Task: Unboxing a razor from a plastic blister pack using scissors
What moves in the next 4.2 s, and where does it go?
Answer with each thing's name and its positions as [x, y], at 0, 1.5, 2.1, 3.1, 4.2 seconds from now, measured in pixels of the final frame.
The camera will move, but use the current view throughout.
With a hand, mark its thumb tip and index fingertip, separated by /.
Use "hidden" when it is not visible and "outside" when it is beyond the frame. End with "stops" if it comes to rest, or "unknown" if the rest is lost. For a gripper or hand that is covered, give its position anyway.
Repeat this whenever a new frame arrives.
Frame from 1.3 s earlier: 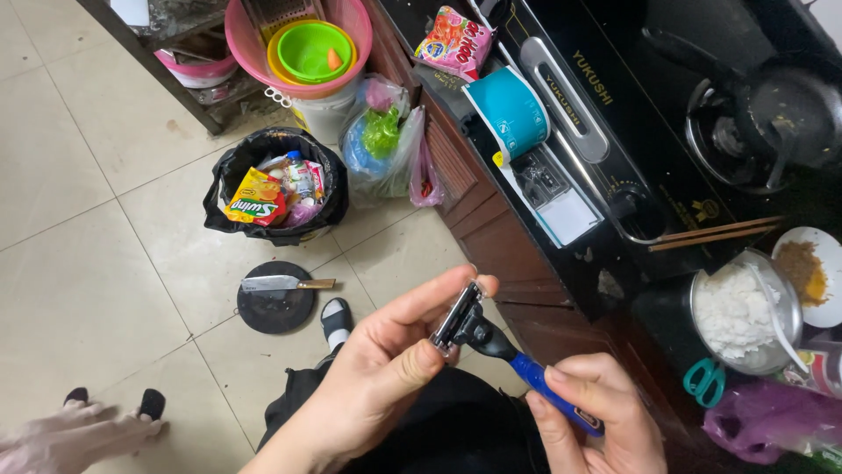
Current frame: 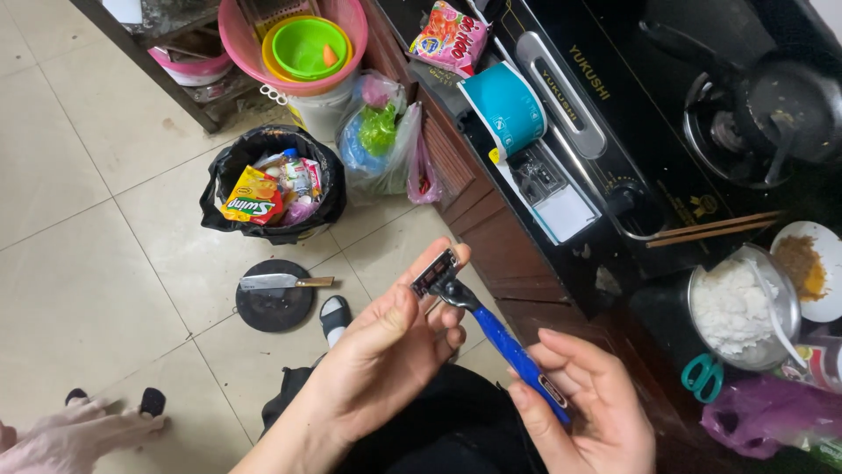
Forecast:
blue-handled razor: [488, 324] [492, 331] [457, 314] [444, 340] [444, 358]
left hand: [408, 298]/[449, 243] [493, 342]/[501, 325] [476, 320]/[456, 335] [429, 282]/[434, 264] [423, 280]/[421, 269]
right hand: [515, 387]/[544, 337] [541, 335]/[499, 385] [493, 360]/[475, 332] [467, 375]/[453, 329] [471, 394]/[455, 348]

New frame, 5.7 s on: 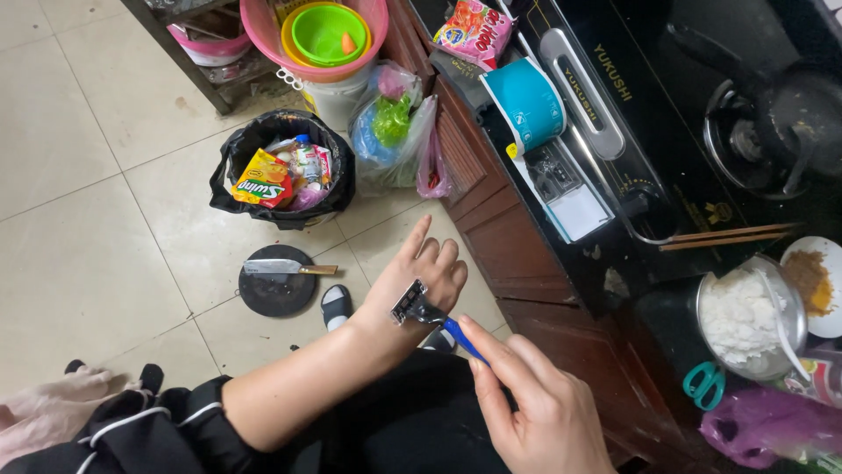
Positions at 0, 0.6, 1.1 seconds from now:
blue-handled razor: [453, 328] [454, 339] [449, 346]
left hand: [451, 276]/[451, 273] [437, 294]/[439, 258] [408, 305]/[439, 275]
right hand: [476, 363]/[461, 320] [480, 372]/[460, 327] [481, 381]/[458, 335]

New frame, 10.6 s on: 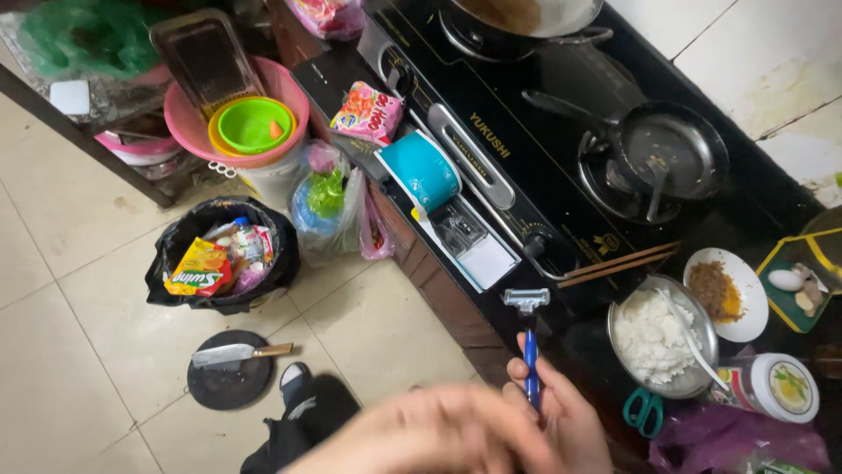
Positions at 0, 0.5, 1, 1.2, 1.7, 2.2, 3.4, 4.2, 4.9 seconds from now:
blue-handled razor: [530, 345] [539, 351] [482, 322] [476, 310] [467, 266] [519, 211] [585, 144] [572, 114] [575, 117]
razor package with teal backing: [446, 211] [446, 211] [437, 204] [433, 199] [411, 157] [428, 146] [487, 139] stops
left hand: [483, 443]/[540, 454] [410, 222]/[412, 222] [411, 208]/[409, 218] [413, 216]/[418, 216] [407, 200]/[416, 201] [393, 175]/[413, 170] [354, 182]/[366, 193] [383, 222]/[396, 232] [396, 236]/[410, 239]
right hand: [538, 359]/[519, 340] [544, 357]/[511, 340] [477, 309]/[476, 314] [469, 295]/[460, 288] [461, 243]/[460, 252] [508, 184]/[498, 186] [549, 144]/[546, 150] [536, 107]/[525, 120] [542, 106]/[525, 118]

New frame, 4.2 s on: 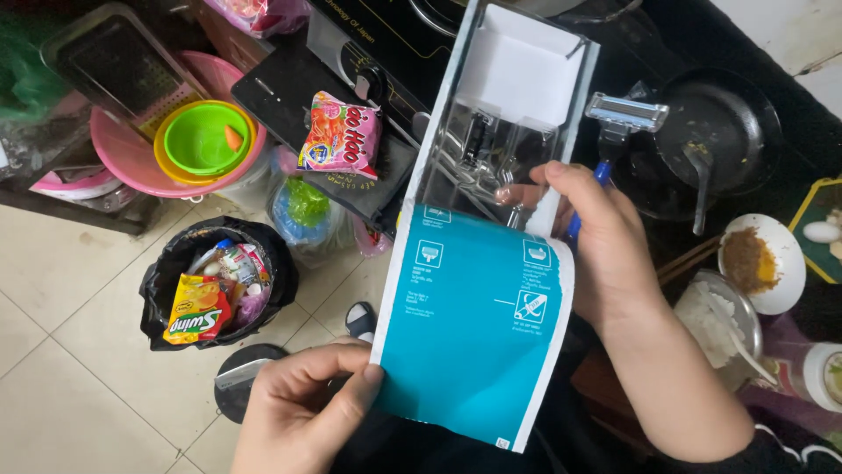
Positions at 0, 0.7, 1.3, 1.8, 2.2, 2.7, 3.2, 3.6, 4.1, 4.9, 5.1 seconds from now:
blue-handled razor: [601, 175] [605, 176] [585, 183] [550, 201] [559, 207] [517, 212] [525, 212] [527, 213] [540, 209] [532, 211] [517, 218]
razor package with teal backing: [489, 224] [488, 230] [468, 239] [439, 243] [427, 232] [422, 233] [425, 236] [427, 240] [425, 241] [423, 242] [419, 242]
left hand: [378, 369]/[395, 371] [397, 378]/[415, 373] [425, 394]/[431, 334] [411, 338]/[428, 301] [403, 335]/[418, 303] [398, 334]/[413, 299] [398, 335]/[410, 290] [399, 337]/[413, 294] [399, 336]/[413, 294] [396, 338]/[410, 295] [394, 339]/[405, 294]
right hand: [551, 170]/[535, 178] [558, 167]/[535, 175] [539, 176]/[519, 181] [578, 174]/[511, 182] [574, 224]/[545, 212] [528, 256]/[532, 195] [525, 263]/[523, 206] [544, 249]/[521, 202] [562, 233]/[518, 207] [555, 231]/[508, 212] [531, 243]/[513, 235]

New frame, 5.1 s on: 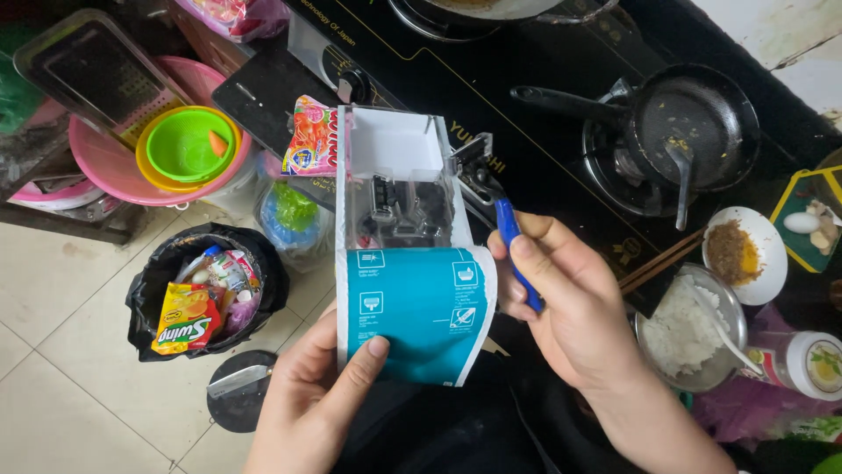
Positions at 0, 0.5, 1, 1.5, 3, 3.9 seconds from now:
blue-handled razor: [504, 217] [503, 216] [499, 216] [532, 221] [541, 247] [572, 261]
razor package with teal backing: [405, 245] [402, 243] [401, 242] [405, 241] [410, 237] [425, 227]
left hand: [382, 343]/[393, 297] [380, 342]/[396, 303] [379, 342]/[394, 306] [387, 343]/[402, 305] [387, 341]/[402, 316] [391, 350]/[406, 341]
right hand: [518, 243]/[500, 235] [519, 259]/[494, 227] [506, 272]/[503, 226] [535, 237]/[523, 229] [548, 248]/[522, 195] [590, 225]/[553, 261]

